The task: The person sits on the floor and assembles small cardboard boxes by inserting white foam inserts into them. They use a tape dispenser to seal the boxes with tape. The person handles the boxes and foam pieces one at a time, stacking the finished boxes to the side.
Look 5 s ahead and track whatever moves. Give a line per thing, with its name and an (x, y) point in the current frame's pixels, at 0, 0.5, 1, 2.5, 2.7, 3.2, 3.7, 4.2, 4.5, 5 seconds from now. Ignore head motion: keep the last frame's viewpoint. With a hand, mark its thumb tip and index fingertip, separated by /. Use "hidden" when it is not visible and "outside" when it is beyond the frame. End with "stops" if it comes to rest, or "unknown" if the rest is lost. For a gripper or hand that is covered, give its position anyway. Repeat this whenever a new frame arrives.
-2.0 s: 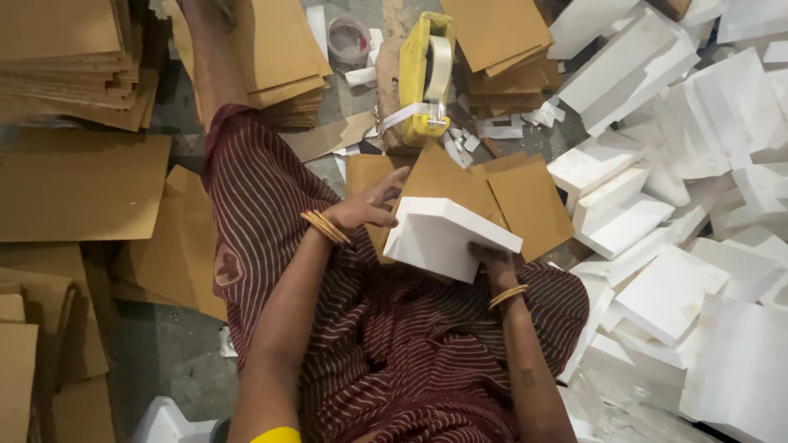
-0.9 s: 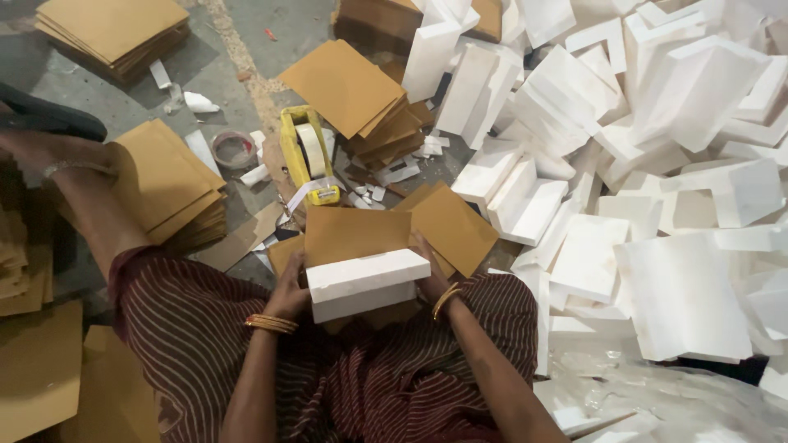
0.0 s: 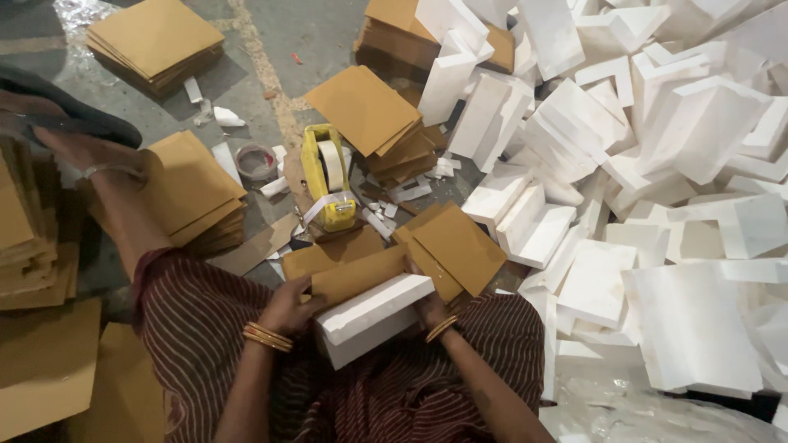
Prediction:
white L-shaped foam piece: (373, 314) (373, 316) (351, 283) (355, 288) (359, 288) (308, 330) (337, 300) (354, 282) stops
white L-shaped foam piece: (534, 226) (534, 226) (534, 226) (552, 211) (534, 211) (366, 300) (402, 252) (560, 166) stops
creased brown cardboard sheet: (459, 249) (459, 249) (459, 249) (459, 249) (459, 249) (459, 249) (459, 249) (459, 249) (439, 239) (436, 242)
left hand: (325, 298)/(326, 277) (372, 344)/(350, 307) (338, 287)/(325, 272) (338, 295)/(327, 275) (335, 292)/(329, 262) (325, 285)/(323, 273) (334, 287)/(328, 268) (338, 285)/(322, 271) stops
right hand: (406, 288)/(410, 262) (391, 300)/(396, 278) (368, 280)/(381, 256) (555, 227)/(579, 204) (535, 263)/(553, 240) (408, 322)/(404, 306) (408, 297)/(415, 272) (481, 230)/(491, 221) (451, 249)/(472, 220) (454, 247)/(467, 249)

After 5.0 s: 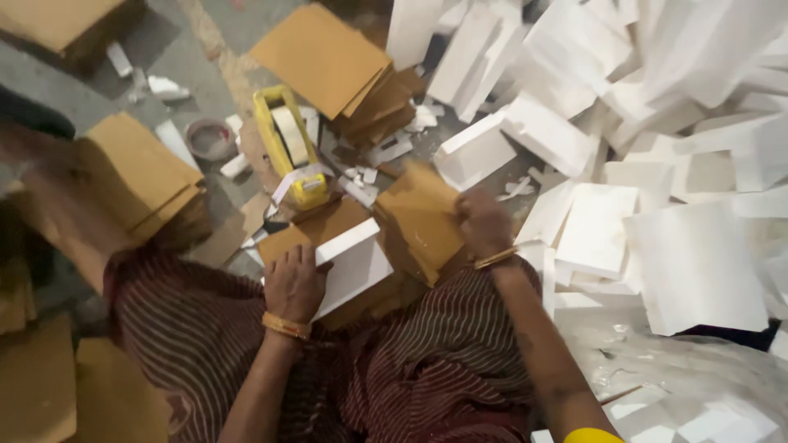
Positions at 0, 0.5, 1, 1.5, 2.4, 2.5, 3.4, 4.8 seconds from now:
white L-shaped foam piece: (348, 260) (349, 257) (351, 234) (354, 242) (334, 244) (329, 245) (321, 245) (319, 241)
creased brown cardboard sheet: (426, 215) (419, 239) (337, 314) (337, 295) (327, 292) (323, 292) (323, 286) (349, 280)
left hand: (330, 265)/(311, 256) (330, 262)/(311, 253) (326, 262)/(321, 242) (345, 263)/(316, 251) (326, 269)/(306, 252) (323, 273)/(300, 252) (267, 260)/(273, 264) (329, 248)/(300, 221)
right hand: (449, 212)/(463, 213) (439, 237)/(429, 223) (361, 305)/(351, 294) (336, 308)/(331, 287) (367, 253)/(355, 218) (365, 250)/(358, 218) (346, 252)/(354, 221) (335, 243)/(344, 219)

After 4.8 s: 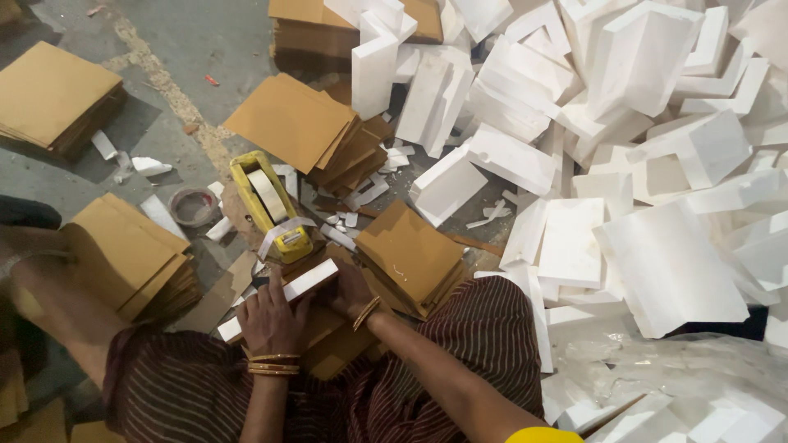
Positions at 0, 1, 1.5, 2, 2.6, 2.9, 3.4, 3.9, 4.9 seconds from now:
white L-shaped foam piece: (295, 290) (293, 292) (289, 287) (299, 282) (297, 284) (311, 294) (319, 291) (331, 287) (348, 262)
creased brown cardboard sheet: (320, 330) (323, 328) (316, 332) (326, 327) (327, 326) (332, 330) (335, 328) (343, 319) (372, 292)
left hand: (306, 297)/(274, 273) (292, 306)/(275, 294) (295, 298)/(275, 288) (282, 300)/(274, 289) (280, 303)/(275, 291) (292, 305)/(289, 290) (290, 308)/(291, 290) (304, 313)/(288, 294) (316, 294)/(304, 278)
right hand: (312, 290)/(320, 265) (305, 220)/(301, 221) (332, 290)/(335, 292) (347, 274)/(351, 270) (313, 260)/(309, 260) (341, 265)/(329, 266) (350, 293)/(341, 271) (312, 215)/(309, 215) (333, 305)/(327, 299)

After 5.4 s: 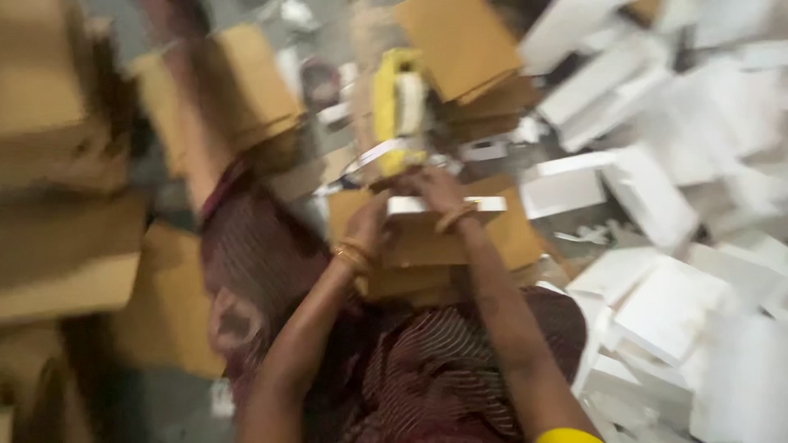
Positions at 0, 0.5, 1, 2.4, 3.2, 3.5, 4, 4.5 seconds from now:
white L-shaped foam piece: (443, 204) (422, 223) (418, 225) (385, 213) (387, 208) (389, 207) (410, 236) (401, 242)
creased brown cardboard sheet: (437, 245) (423, 260) (426, 264) (393, 263) (397, 263) (401, 260) (407, 274) (404, 285)
left hand: (390, 226)/(388, 200) (394, 235)/(385, 216) (386, 242)/(382, 218) (371, 219)/(371, 204) (373, 215)/(373, 202) (371, 218)/(375, 202) (395, 239)/(402, 226) (371, 245)/(378, 227)
right hand: (407, 182)/(402, 185) (408, 202)/(412, 199) (408, 232)/(418, 202) (413, 188)/(412, 187) (439, 207)/(434, 190) (409, 187)/(407, 193) (433, 229)/(433, 223) (441, 256)/(431, 233)

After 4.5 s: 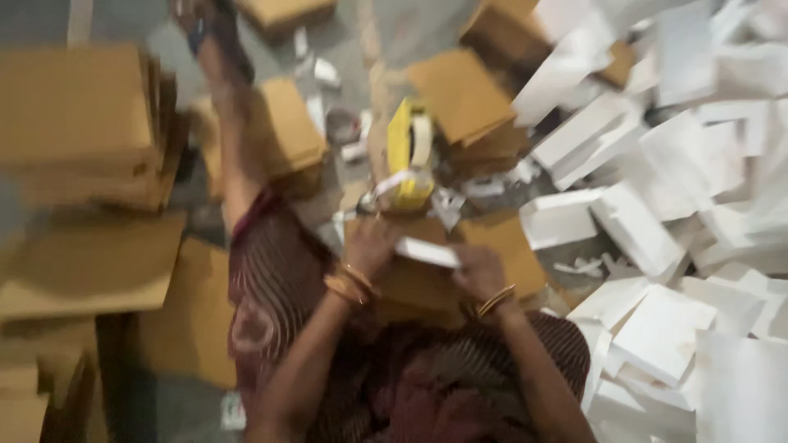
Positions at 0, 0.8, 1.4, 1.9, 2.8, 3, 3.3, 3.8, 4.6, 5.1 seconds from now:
white L-shaped foam piece: (419, 250) (448, 219) (450, 217) (435, 218) (454, 241) (478, 249) (384, 185) (339, 248) hidden hidden
brown cardboard sheet: hidden hidden hidden hidden hidden (463, 247) (423, 248) (321, 250) hidden hidden
creased brown cardboard sheet: (416, 290) (429, 260) (454, 252) (434, 255) (444, 276) (510, 245) (423, 200) (375, 230) hidden hidden
small white printed packet: (232, 410) (232, 410) (232, 410) (232, 410) (232, 410) (232, 410) (232, 410) (235, 399) (243, 400) (246, 394)
left hand: (391, 249)/(399, 232) (405, 226)/(404, 207) (417, 229)/(406, 208) (403, 229)/(403, 209) (412, 247)/(404, 220) (396, 290)/(387, 260) outside/(320, 435) (227, 437)/(205, 420) (232, 410)/(230, 404) (238, 394)/(235, 390)
right hand: (455, 268)/(447, 245) (426, 229)/(423, 226) (414, 248)/(410, 242) (419, 203)/(416, 201) (490, 271)/(497, 247) (526, 274)/(529, 273) (448, 236)/(444, 226) (402, 309)/(414, 281) outside (424, 331)/(420, 314)

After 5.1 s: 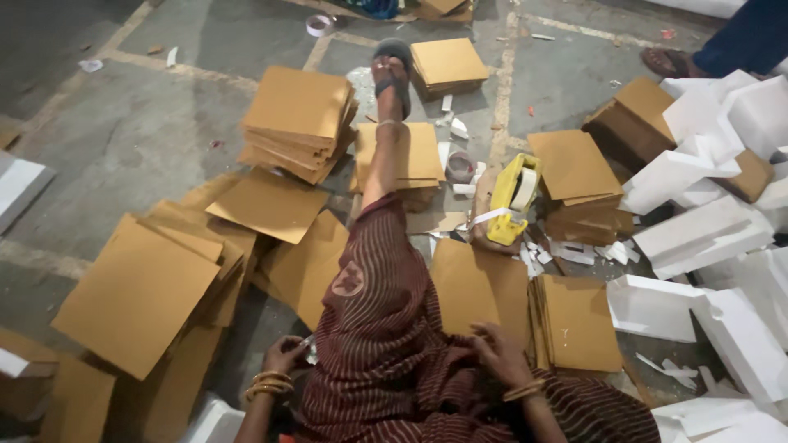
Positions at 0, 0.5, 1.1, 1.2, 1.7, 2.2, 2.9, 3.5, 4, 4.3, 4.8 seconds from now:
left hand: (309, 338)/(307, 336) (306, 321)/(299, 316) (460, 261)/(458, 248) (456, 265)/(455, 251) (457, 267)/(457, 256) (457, 263)/(456, 256) (457, 265)/(455, 263) (393, 231)/(387, 208) (396, 190)/(397, 183) (363, 157)/(364, 149) (365, 139)/(366, 128)
right hand: (474, 338)/(475, 326) (558, 309)/(567, 299) (560, 313)/(593, 308) (561, 311)/(594, 306) (561, 312)/(592, 303) (560, 314)/(592, 306) (560, 320)/(585, 319) outside (571, 349)/(594, 334) (568, 339)/(581, 325) (561, 324)/(575, 308)

